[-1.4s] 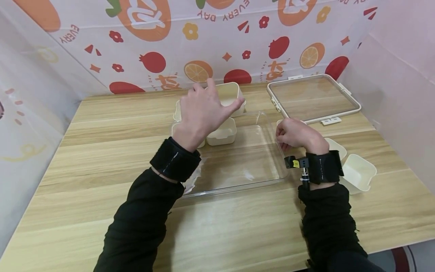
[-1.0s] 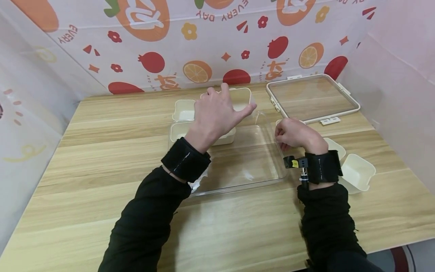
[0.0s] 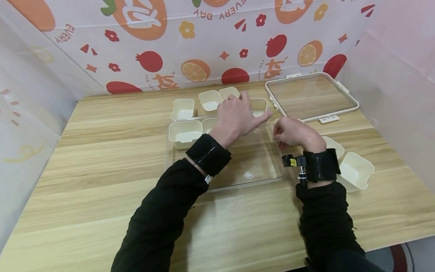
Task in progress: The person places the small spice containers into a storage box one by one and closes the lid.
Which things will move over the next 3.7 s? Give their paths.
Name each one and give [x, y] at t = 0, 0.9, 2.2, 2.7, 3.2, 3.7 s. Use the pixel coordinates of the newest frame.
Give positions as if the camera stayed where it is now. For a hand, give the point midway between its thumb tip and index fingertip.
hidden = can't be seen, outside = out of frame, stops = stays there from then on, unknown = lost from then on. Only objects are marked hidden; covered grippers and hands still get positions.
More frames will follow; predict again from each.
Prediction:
small cream spice container: [255, 110] [256, 117] [256, 128] [254, 124] stops
left hand: [245, 109] [247, 117] [239, 126] [238, 127] [237, 127] [243, 125]

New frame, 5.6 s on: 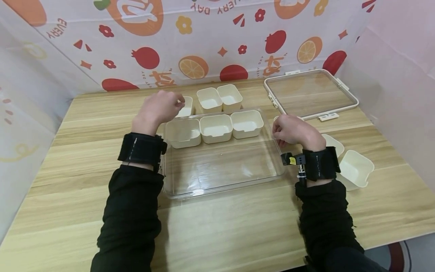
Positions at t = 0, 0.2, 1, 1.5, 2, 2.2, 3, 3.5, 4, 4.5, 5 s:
small cream spice container: [184, 107] [184, 107] [181, 107] [178, 107] [167, 112] [163, 115] [162, 116] [161, 114] [154, 106] [156, 98] [166, 100]
left hand: [171, 103] [165, 104] [160, 107] [159, 109] [143, 110] [144, 115] [142, 119] [140, 119] [135, 110] [139, 102] [147, 105]

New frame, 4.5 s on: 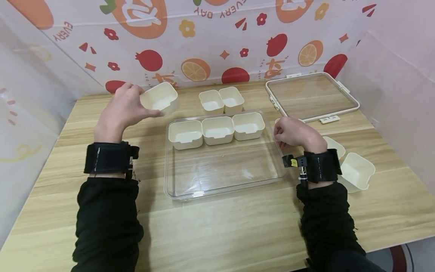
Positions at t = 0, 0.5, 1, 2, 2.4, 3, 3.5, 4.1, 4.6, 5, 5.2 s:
small cream spice container: [160, 100] [170, 102] [181, 113] [191, 138] [194, 142] [193, 151] [191, 155] [188, 153] stops
left hand: [142, 103] [150, 106] [160, 119] [170, 143] [172, 147] [170, 157] [168, 160] [165, 158] [164, 158] [167, 146] [152, 125]

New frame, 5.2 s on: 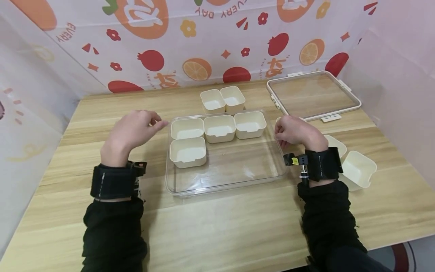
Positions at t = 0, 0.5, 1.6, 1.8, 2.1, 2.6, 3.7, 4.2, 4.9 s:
small cream spice container: hidden hidden [290, 131] [290, 131] [290, 131] [291, 131] [290, 131] [291, 126] [288, 108]
left hand: [154, 125] [157, 132] stops
right hand: [265, 138] [265, 138] [277, 121] [281, 120] [284, 122] [287, 125] [287, 130] [289, 124] [284, 108]

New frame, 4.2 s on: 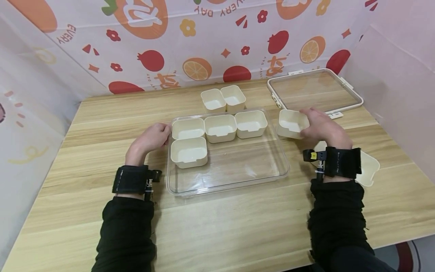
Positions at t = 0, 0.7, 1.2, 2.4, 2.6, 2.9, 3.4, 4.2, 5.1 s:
small cream spice container: [292, 124] [288, 105] [266, 114] [229, 143] [225, 147] stops
right hand: [290, 122] [285, 105] [262, 113] [224, 141] [220, 144] [220, 146] [217, 144] [219, 150] [220, 151]

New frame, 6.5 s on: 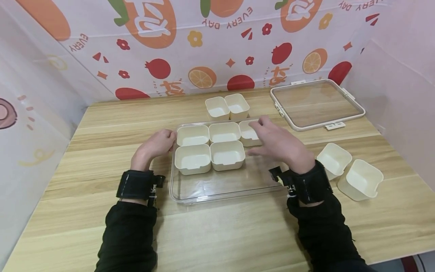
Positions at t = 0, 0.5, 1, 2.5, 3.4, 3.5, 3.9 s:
small cream spice container: [334, 159] [334, 159] [334, 159] [324, 161] [308, 150] stops
right hand: [237, 139] [259, 132] [284, 132] [304, 147] [297, 136] [296, 134] [289, 141]

